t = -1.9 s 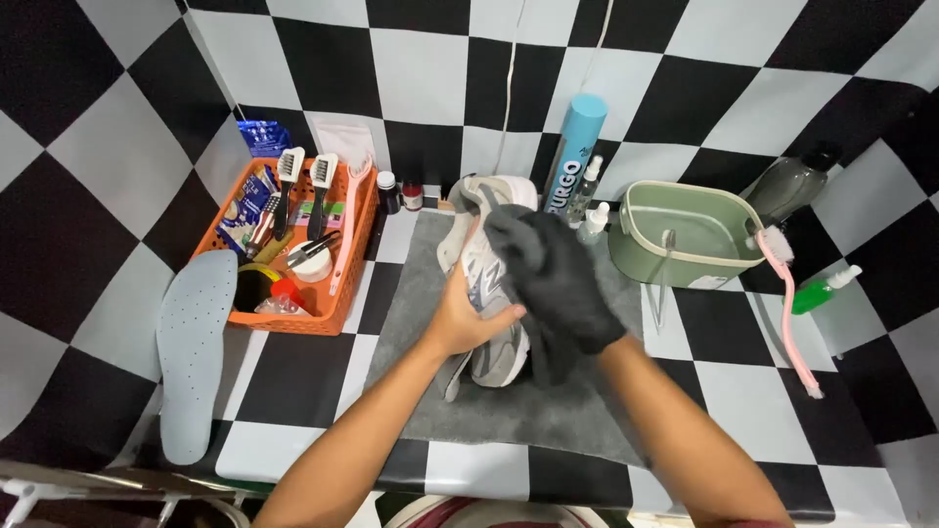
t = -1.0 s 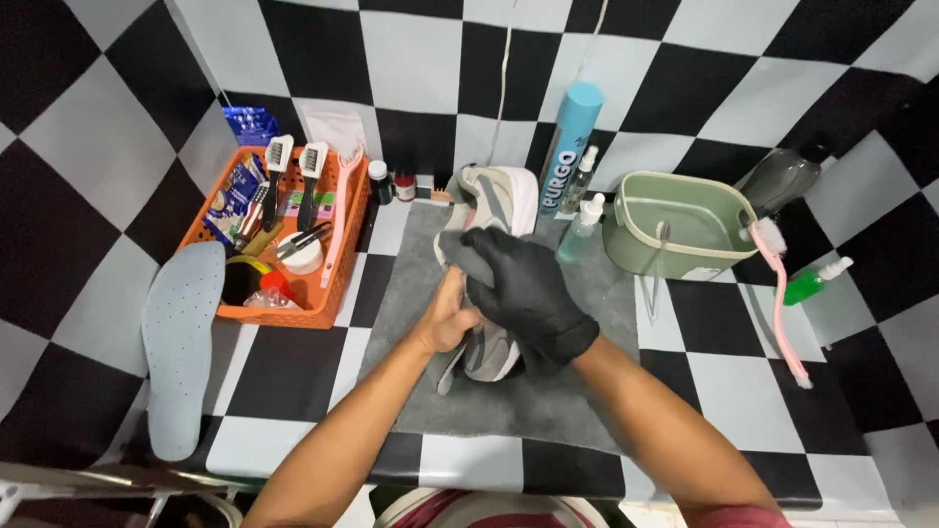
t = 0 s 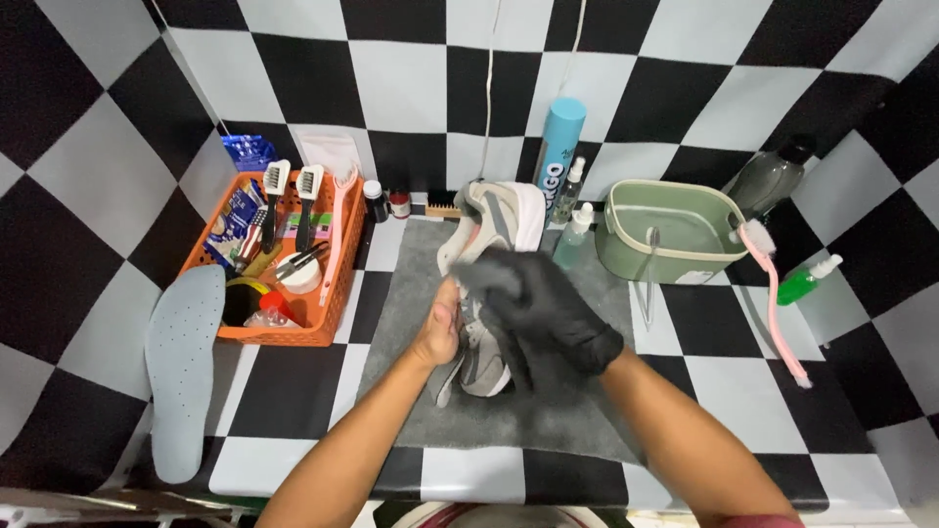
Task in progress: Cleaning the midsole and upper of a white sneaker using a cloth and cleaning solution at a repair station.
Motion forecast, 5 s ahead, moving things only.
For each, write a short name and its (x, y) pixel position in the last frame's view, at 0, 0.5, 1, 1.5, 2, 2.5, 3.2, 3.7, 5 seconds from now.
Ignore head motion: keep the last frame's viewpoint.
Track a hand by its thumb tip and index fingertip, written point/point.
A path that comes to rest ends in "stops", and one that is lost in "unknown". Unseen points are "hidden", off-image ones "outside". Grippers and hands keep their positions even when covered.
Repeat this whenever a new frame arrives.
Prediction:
dark gray cloth: (525, 330) (492, 337) (610, 352) (673, 423) (673, 423) (734, 428) (750, 384) stops
clear toothbrush: (650, 273) (650, 273) (650, 273) (650, 273) (650, 273) (650, 273) (679, 216) (670, 206) (502, 219)
left hand: (432, 289)/(485, 245) (423, 289)/(470, 256) (481, 277)/(472, 228) (478, 268)/(472, 226) (470, 265)/(469, 228) (469, 267)/(469, 230) (465, 261)/(467, 230) (470, 261)/(471, 228) (464, 261)/(455, 229)
right hand: (481, 296)/(475, 261) (441, 329)/(453, 301) (578, 360)/(556, 325) (639, 307)/(669, 292) (628, 349)/(650, 310) (700, 340)/(692, 322) (685, 233)/(685, 217) (690, 218)/(689, 209) (525, 246)/(523, 247)

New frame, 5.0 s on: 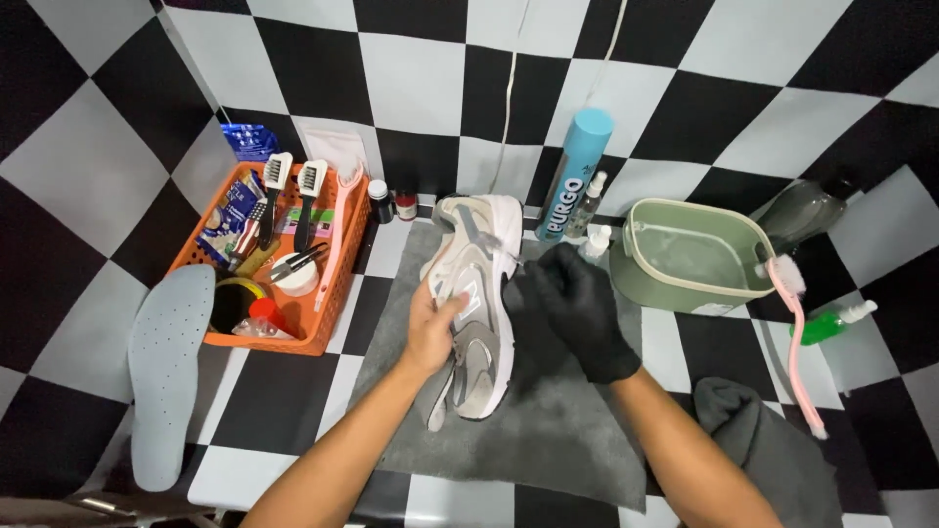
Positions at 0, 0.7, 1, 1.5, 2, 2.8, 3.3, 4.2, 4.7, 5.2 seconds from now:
clear toothbrush: (508, 257) (486, 289) (480, 301) (501, 279) (695, 215) (682, 238) (687, 265) (502, 282) stops
left hand: (465, 288)/(458, 251) (481, 291)/(465, 253) (478, 293)/(464, 258) (488, 302)/(470, 263) stops
right hand: (533, 276)/(531, 276) (505, 289)/(512, 302) (506, 298)/(509, 302) (524, 288)/(527, 286) (708, 234)/(711, 222) (712, 252)/(714, 263) (710, 277)/(705, 270) (526, 294)/(524, 284) (523, 294)/(520, 294) (519, 291)/(517, 287)

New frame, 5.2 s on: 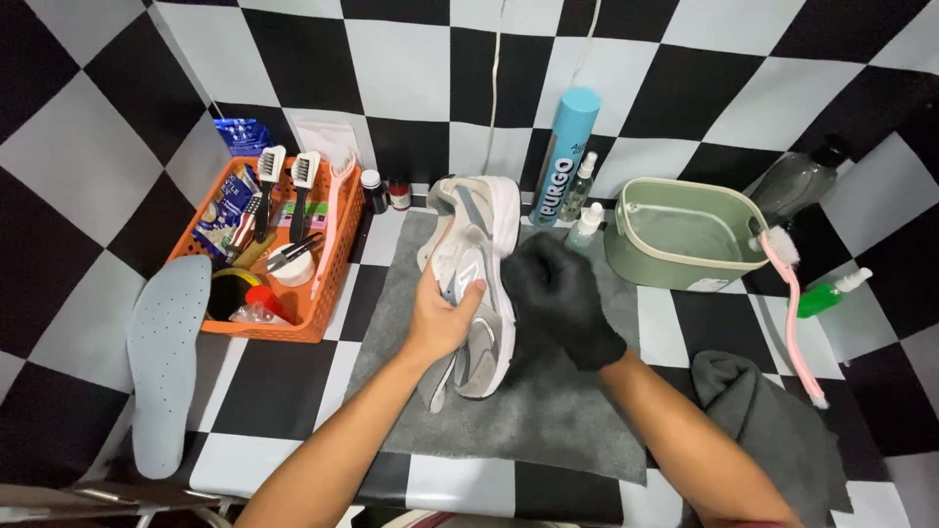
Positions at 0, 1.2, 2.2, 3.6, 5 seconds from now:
clear toothbrush: (494, 252) (490, 249) (492, 256) (480, 264) (475, 282)

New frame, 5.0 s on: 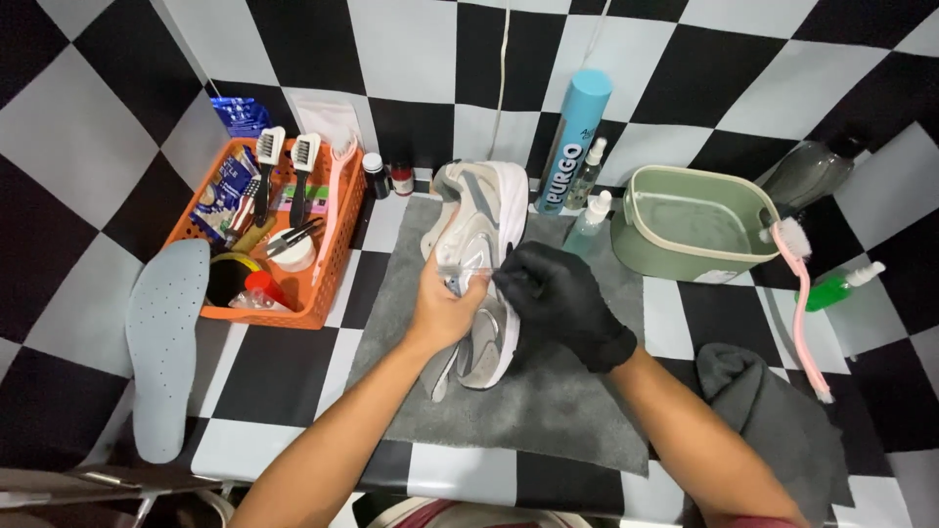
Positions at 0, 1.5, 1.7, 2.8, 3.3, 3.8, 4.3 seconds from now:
clear toothbrush: (481, 271) (485, 264) (494, 246) (664, 218) (672, 198) (710, 219) (507, 237)
right hand: (510, 267)/(505, 261) (509, 252)/(513, 257) (511, 254)/(513, 257) (687, 217)/(684, 209) (696, 216)/(694, 209) (746, 239)/(727, 226) (538, 247)/(529, 238)

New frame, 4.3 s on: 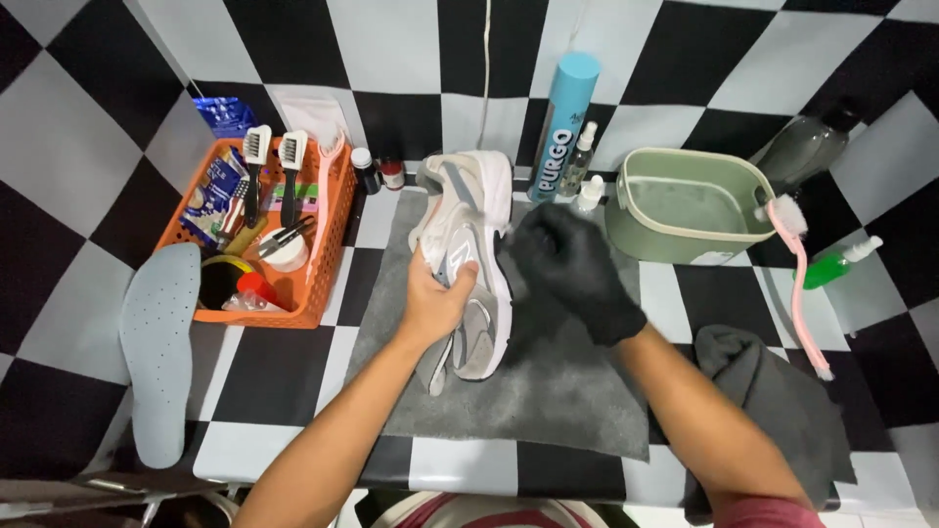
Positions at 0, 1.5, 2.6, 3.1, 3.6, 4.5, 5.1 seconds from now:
clear toothbrush: (496, 226) (485, 226) (490, 231) (482, 239) (495, 218) (493, 225) (476, 246)
right hand: (527, 234)/(518, 226) (503, 238)/(503, 234) (508, 232)/(515, 235) (499, 240)/(503, 242) (514, 228)/(514, 228) (510, 226)/(513, 227) (495, 252)/(498, 245)

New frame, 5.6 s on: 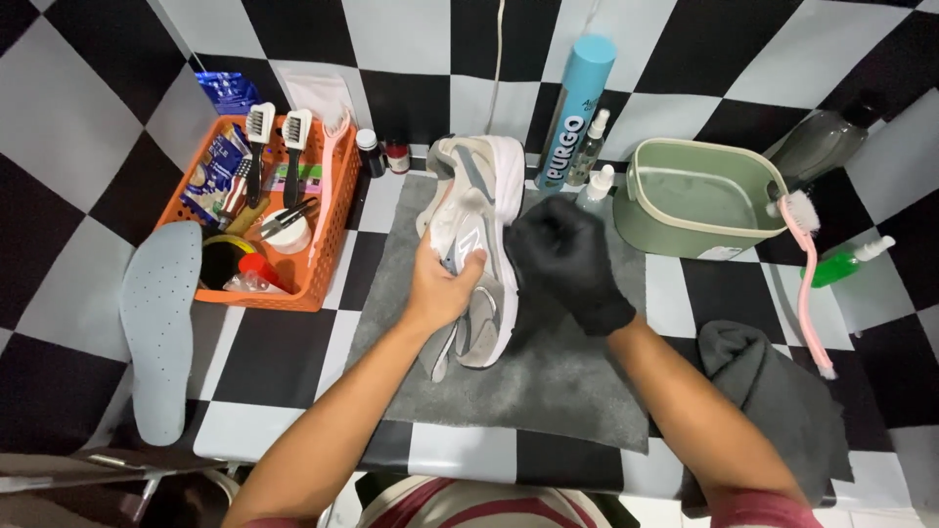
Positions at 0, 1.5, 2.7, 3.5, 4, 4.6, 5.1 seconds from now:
clear toothbrush: (494, 220) (680, 152) (733, 178) (618, 186) (493, 226) (493, 224) (465, 250)
right hand: (517, 224)/(519, 224) (712, 165)/(711, 156) (771, 189)/(765, 215) (638, 191)/(636, 180) (509, 231)/(512, 227) (510, 230)/(510, 229) (498, 243)/(496, 243)

